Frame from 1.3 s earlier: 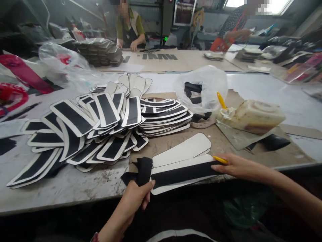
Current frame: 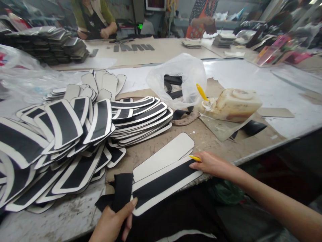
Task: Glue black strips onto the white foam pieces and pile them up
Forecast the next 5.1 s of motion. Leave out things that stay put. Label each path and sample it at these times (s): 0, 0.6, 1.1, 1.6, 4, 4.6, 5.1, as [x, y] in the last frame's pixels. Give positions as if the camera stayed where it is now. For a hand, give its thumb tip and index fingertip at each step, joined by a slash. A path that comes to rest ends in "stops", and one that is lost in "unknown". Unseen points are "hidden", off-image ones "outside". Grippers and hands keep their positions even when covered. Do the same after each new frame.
yellow-handled glue brush: [197, 159] [202, 159] [219, 179] [220, 197] [209, 87] [210, 90] [231, 115]
bundle of black strips: [120, 193] [119, 196] [113, 202] [103, 221] hidden hidden [109, 184]
white foam piece: [166, 184] [167, 181] [175, 175] [175, 183] hidden hidden [62, 123]
black fabric strip: [166, 184] [167, 181] [174, 175] [175, 182] hidden hidden [62, 123]
left hand: [137, 196]/[128, 229] [138, 198]/[129, 231] [133, 207]/[125, 233] [122, 229]/outside unknown
right hand: [192, 166]/[196, 168] [194, 166]/[202, 165] [196, 168]/[206, 174] [208, 178]/[214, 181] [209, 88]/[209, 88] [215, 90]/[217, 91] [230, 110]/[227, 114]

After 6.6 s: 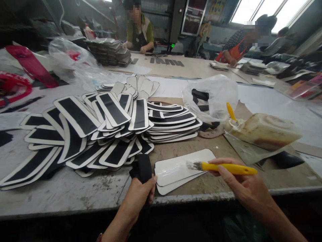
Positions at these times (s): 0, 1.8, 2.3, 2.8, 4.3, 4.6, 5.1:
yellow-handled glue brush: [221, 168] hidden hidden [228, 162] [165, 163] [168, 163] [210, 153]
white foam piece: [185, 166] [185, 166] [185, 166] [185, 166] [185, 166] [185, 166] [175, 165]
black fabric strip: hidden hidden hidden [211, 198] [182, 174] [184, 174] [182, 167]

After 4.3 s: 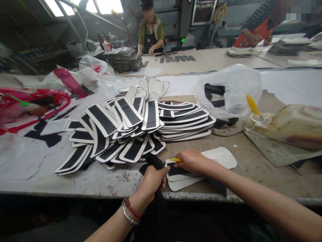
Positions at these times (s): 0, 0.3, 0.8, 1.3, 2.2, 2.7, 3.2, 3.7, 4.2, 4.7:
yellow-handled glue brush: [177, 160] [180, 161] [225, 152] [218, 151] [220, 149] [241, 151] [259, 165] [245, 166] [234, 150] [230, 164]
bundle of black strips: [153, 166] [154, 165] [153, 166] [154, 164] [154, 163] [151, 164] [142, 170] [133, 167] [92, 162] [151, 172]
white foam piece: [204, 162] [204, 162] [195, 165] [191, 165] [190, 166] [192, 165] [195, 167] [196, 160] [127, 109] [113, 113]
black fabric strip: [194, 172] [194, 171] [191, 164] [186, 166] [187, 167] [189, 164] [193, 164] [196, 158] [128, 109] [113, 113]
left hand: [170, 166]/[166, 180] [170, 167]/[166, 181] [169, 168]/[162, 182] [169, 166]/[161, 181] [169, 165]/[162, 180] [166, 167]/[157, 182] [159, 175]/[148, 191] [149, 174]/[139, 189] [105, 139]/[97, 149] [168, 177]/[167, 186]
right hand: [176, 166]/[178, 165] [182, 169]/[185, 164] [218, 156]/[223, 160] [214, 157]/[217, 157] [216, 156]/[223, 154] [231, 149]/[236, 158] [235, 157]/[244, 162] [229, 149]/[236, 156] [228, 128]/[219, 139] [240, 146]/[224, 155]

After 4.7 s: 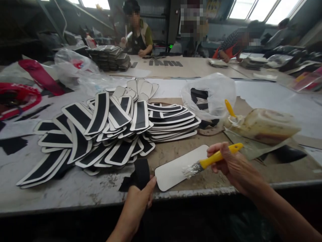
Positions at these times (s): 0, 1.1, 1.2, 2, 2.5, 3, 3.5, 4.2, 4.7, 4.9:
yellow-handled glue brush: [212, 159] [216, 155] [221, 154] [212, 200] [205, 195] [226, 175] [183, 169] [166, 164] [168, 167] [203, 159]
bundle of black strips: [140, 175] [143, 176] [144, 177] [167, 195] [163, 199] [131, 205] [143, 175] [142, 170] stops
black fabric strip: hidden hidden hidden hidden [184, 183] [211, 183] [181, 181] [175, 174] [179, 178] [182, 173]
left hand: [158, 178]/[156, 187] [159, 180]/[156, 201] [158, 181]/[156, 201] [183, 203]/[187, 217] [185, 210]/[187, 216] [150, 198]/[151, 197] [156, 179]/[156, 195] [153, 177]/[153, 190] [156, 176]/[152, 191] [156, 178]/[153, 193]
right hand: [220, 143]/[208, 152] [213, 153]/[212, 153] [217, 152]/[216, 152] [194, 191]/[195, 195] [187, 182]/[193, 191] [204, 175]/[211, 179] [176, 175]/[183, 179] [163, 171]/[170, 173] [169, 174]/[174, 175] [196, 168]/[200, 170]

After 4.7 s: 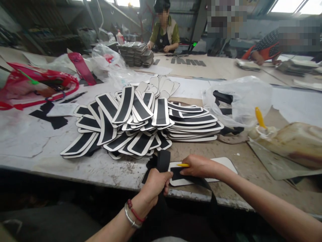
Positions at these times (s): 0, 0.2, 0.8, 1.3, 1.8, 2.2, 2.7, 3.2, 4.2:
yellow-handled glue brush: [185, 165] [223, 166] [227, 164] [223, 165] [222, 165] [225, 166] [227, 164] [226, 165] [278, 202]
white foam piece: [202, 171] [202, 171] [203, 175] [201, 175] [200, 176] [201, 176] [202, 176] [202, 176] [213, 182]
black fabric strip: [196, 179] [199, 175] [201, 175] [199, 175] [199, 176] [200, 176] [200, 176] [201, 175] [211, 182]
left hand: [173, 172]/[169, 184] [173, 174]/[169, 186] [177, 172]/[168, 186] [178, 172]/[168, 187] [178, 172]/[168, 187] [178, 174]/[169, 188] [178, 174]/[169, 188] [178, 173]/[169, 186] [176, 179]/[162, 190]
right hand: [185, 173]/[190, 175] [215, 173]/[219, 176] [224, 171]/[226, 170] [222, 170]/[223, 169] [221, 171]/[225, 169] [223, 172]/[226, 169] [223, 170]/[225, 170] [222, 170]/[224, 170] [255, 178]/[260, 190]

